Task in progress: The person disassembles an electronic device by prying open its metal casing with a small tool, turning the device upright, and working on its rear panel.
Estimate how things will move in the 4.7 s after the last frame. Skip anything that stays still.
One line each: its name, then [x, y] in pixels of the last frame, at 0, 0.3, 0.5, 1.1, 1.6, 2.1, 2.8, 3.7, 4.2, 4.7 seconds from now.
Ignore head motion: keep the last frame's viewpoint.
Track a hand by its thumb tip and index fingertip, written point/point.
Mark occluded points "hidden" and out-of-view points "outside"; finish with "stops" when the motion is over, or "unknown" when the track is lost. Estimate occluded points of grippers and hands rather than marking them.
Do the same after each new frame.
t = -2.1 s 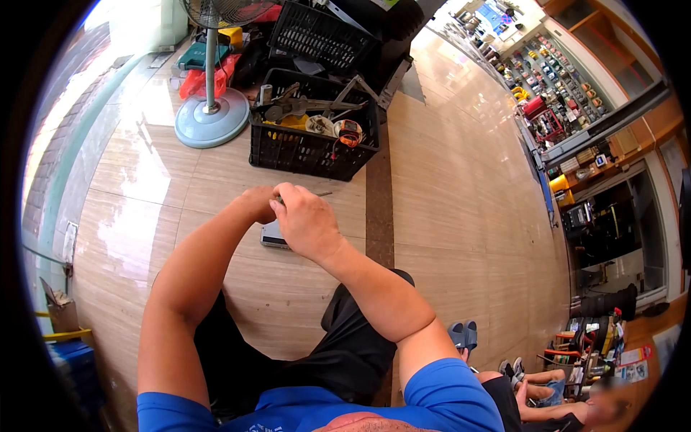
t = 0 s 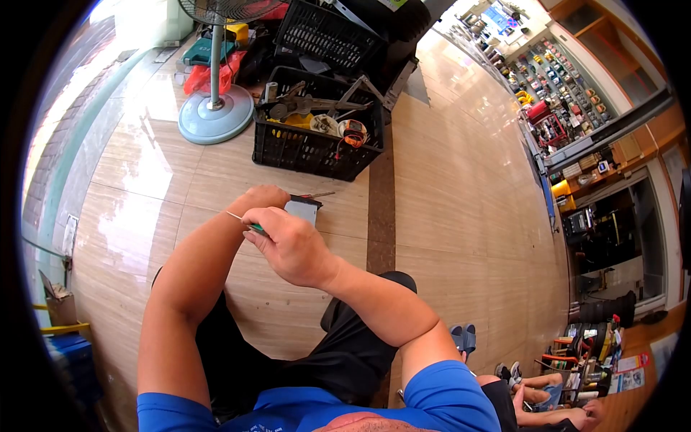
small green-handled screwdriver: [253, 226] [239, 262] [235, 254] [235, 273] [241, 252] [237, 271] [240, 268] [245, 260] [240, 280] [244, 280]
right hand: [250, 237]/[247, 223] [242, 270]/[234, 256] [242, 265]/[234, 251] [243, 291]/[232, 276] [245, 267]/[236, 252] [245, 287]/[233, 272] [248, 283]/[236, 268] [246, 277]/[238, 261] [246, 294]/[234, 279] [248, 292]/[237, 278]

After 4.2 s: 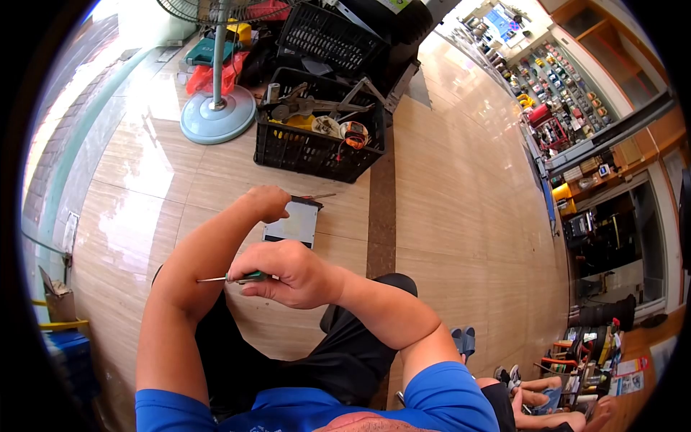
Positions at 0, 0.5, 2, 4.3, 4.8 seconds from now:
small green-handled screwdriver: [241, 278] [244, 277] [239, 280] [247, 240] [237, 261]
right hand: [246, 291]/[235, 276] [248, 290]/[238, 275] [247, 294]/[236, 279] [249, 253]/[244, 238] [241, 275]/[232, 261]

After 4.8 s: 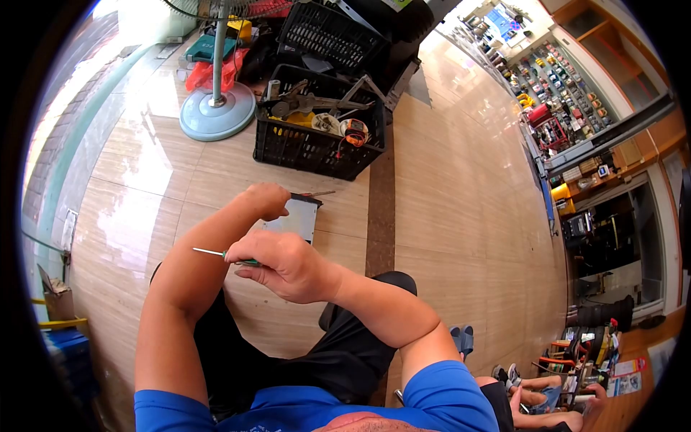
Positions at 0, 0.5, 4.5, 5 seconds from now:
small green-handled screwdriver: [236, 259] [254, 229] [271, 207] [248, 224]
right hand: [241, 274]/[232, 259] [252, 241]/[249, 224] [268, 215]/[270, 201] [251, 238]/[246, 221]

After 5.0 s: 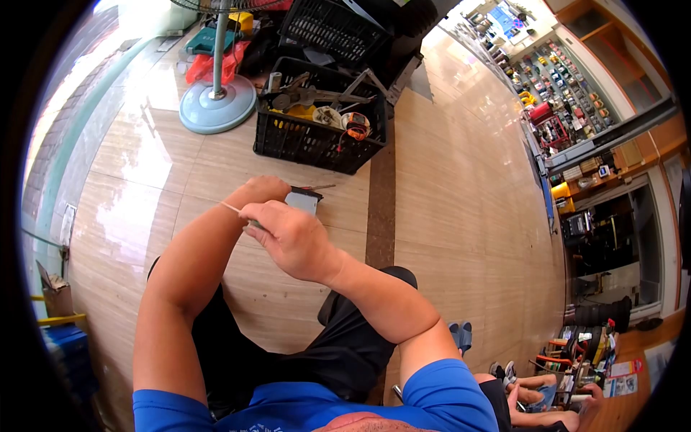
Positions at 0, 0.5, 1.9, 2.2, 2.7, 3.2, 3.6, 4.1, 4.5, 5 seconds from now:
small green-handled screwdriver: [248, 218] [257, 213] [236, 246] [239, 248] [254, 219] [252, 219] [249, 224] [290, 307] [336, 376] [328, 376]
right hand: [251, 232]/[246, 215] [258, 224]/[254, 207] [241, 261]/[234, 246] [243, 262]/[235, 248] [253, 232]/[255, 217] [253, 230]/[254, 216] [252, 235]/[249, 221] [385, 383]/[361, 390] [355, 386]/[338, 386] [340, 376]/[325, 375]

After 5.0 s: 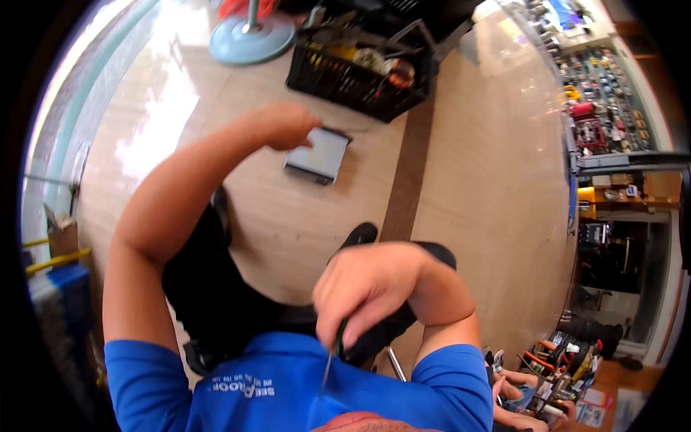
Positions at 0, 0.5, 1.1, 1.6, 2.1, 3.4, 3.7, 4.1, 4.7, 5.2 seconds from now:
small green-handled screwdriver: [337, 346] [345, 144] [329, 204] [330, 212] hidden [343, 187] [340, 175] [336, 159] [336, 153] [336, 147]
silver metal car stereo unit: [317, 154] [317, 154] [317, 154] [317, 154] [317, 154] [314, 168] [318, 170] [316, 169] [310, 180] [310, 180]
left hand: [307, 148]/[310, 132] [303, 137]/[310, 111] [273, 128]/[278, 108] [277, 136]/[281, 117] [284, 137]/[286, 119] [278, 140]/[283, 122] [279, 143]/[284, 124] [281, 144]/[285, 126] [292, 143]/[296, 124] [284, 139]/[287, 120]
right hand: [351, 348]/[334, 344] [342, 146]/[345, 140] [317, 187]/[319, 171] [324, 196]/[326, 168] [328, 208]/[328, 183] [330, 189]/[345, 188] [333, 180]/[355, 170] [322, 167]/[343, 148] [322, 132]/[322, 137] [332, 149]/[331, 145]

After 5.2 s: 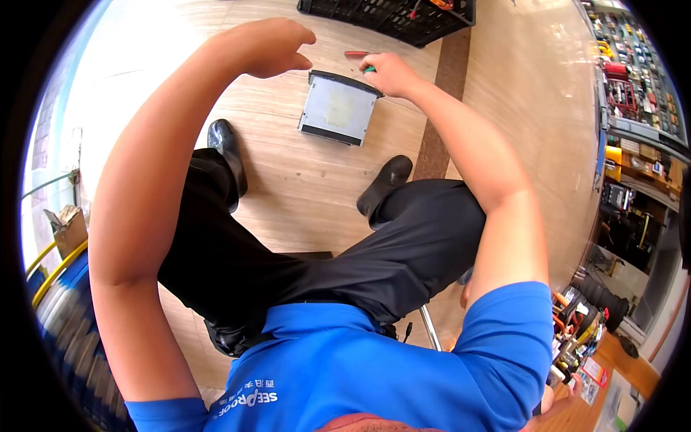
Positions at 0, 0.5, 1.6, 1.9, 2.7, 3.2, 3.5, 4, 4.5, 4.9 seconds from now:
small green-handled screwdriver: [369, 70] [328, 76] [323, 76] [323, 77] hidden hidden hidden hidden hidden hidden
right hand: [364, 73]/[362, 68] [328, 80]/[327, 76] [322, 81]/[325, 76] [322, 81]/[325, 76] [321, 79]/[323, 79] [309, 84]/[318, 80] [311, 83]/[318, 76] [313, 81]/[319, 75] [320, 76]/[331, 76] [317, 79]/[325, 76]

